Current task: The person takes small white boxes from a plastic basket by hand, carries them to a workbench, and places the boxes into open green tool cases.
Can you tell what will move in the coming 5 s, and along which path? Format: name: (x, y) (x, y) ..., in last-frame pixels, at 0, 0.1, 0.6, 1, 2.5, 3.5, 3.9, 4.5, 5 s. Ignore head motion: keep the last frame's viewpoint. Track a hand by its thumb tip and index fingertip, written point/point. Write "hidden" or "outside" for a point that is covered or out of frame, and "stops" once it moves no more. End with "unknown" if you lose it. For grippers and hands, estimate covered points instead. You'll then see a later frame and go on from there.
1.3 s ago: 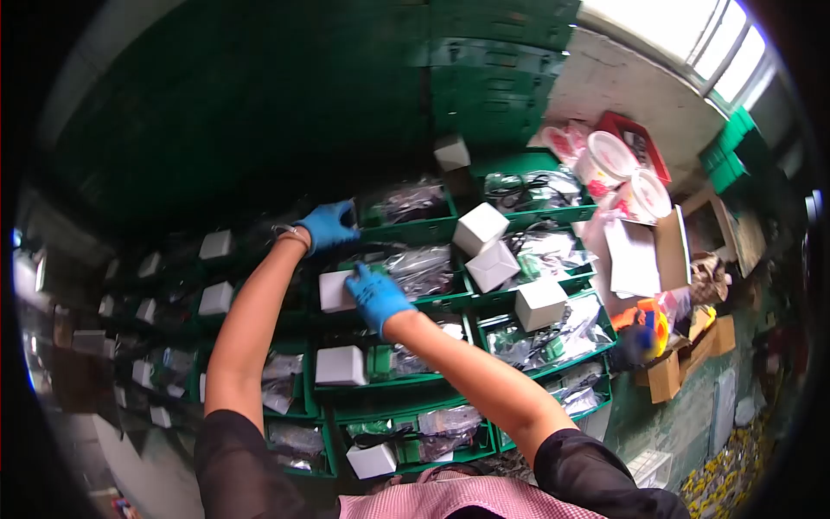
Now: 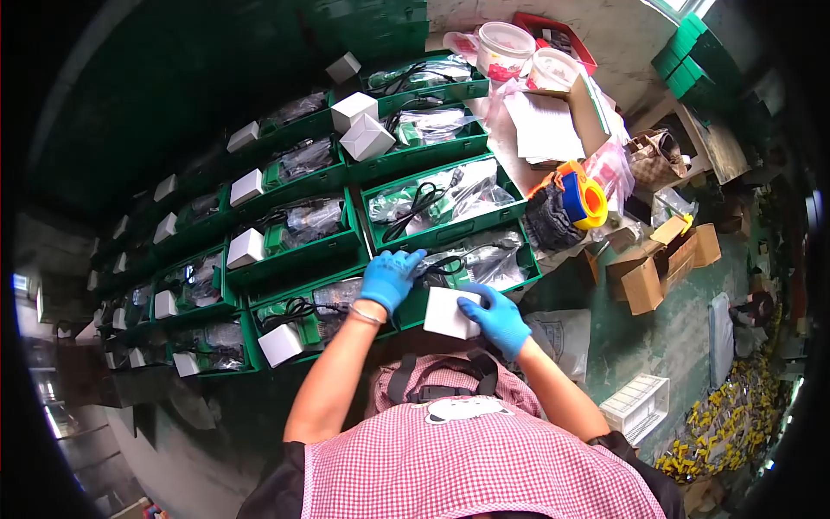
small white box: (451, 313) (434, 299) (420, 304) (415, 298) (408, 288) stops
small white box: (367, 138) (367, 138) (367, 138) (367, 138) (405, 217) stops
small white box: (354, 112) (354, 112) (354, 112) (354, 112) (354, 112) (358, 107) (432, 140) (364, 135) (376, 130)
left hand: (414, 273)/(421, 252) (410, 274)/(419, 252) (408, 282)/(416, 269) (374, 209)/(360, 182) (410, 183)/(407, 167) (362, 110)/(342, 92) (395, 127)/(392, 118) (365, 110)/(374, 95) (372, 128)/(363, 111)
right hand: (458, 302)/(463, 288) (434, 300)/(448, 275) (439, 316)/(421, 279) (436, 299)/(427, 268) (421, 219)/(399, 188) (414, 152)/(404, 109) (448, 144)/(435, 112) (380, 138)/(374, 121) (415, 119)/(405, 104)

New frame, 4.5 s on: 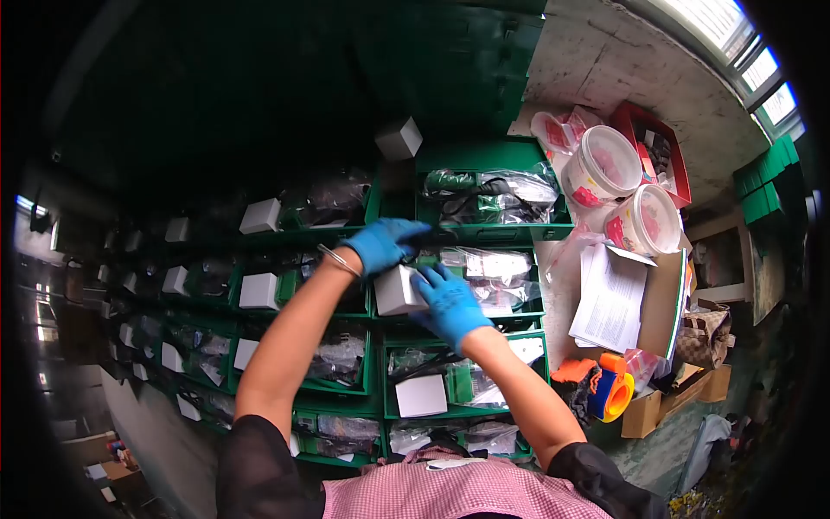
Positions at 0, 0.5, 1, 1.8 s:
small white box: (398, 139) (398, 139) (398, 139) (471, 197)
left hand: (410, 251)/(426, 227) (411, 288)/(405, 256) (389, 288)/(384, 254) (463, 176)/(463, 157)
right hand: (418, 304)/(416, 280) (469, 275)/(462, 251) (452, 291)/(455, 262) (503, 235)/(514, 172)

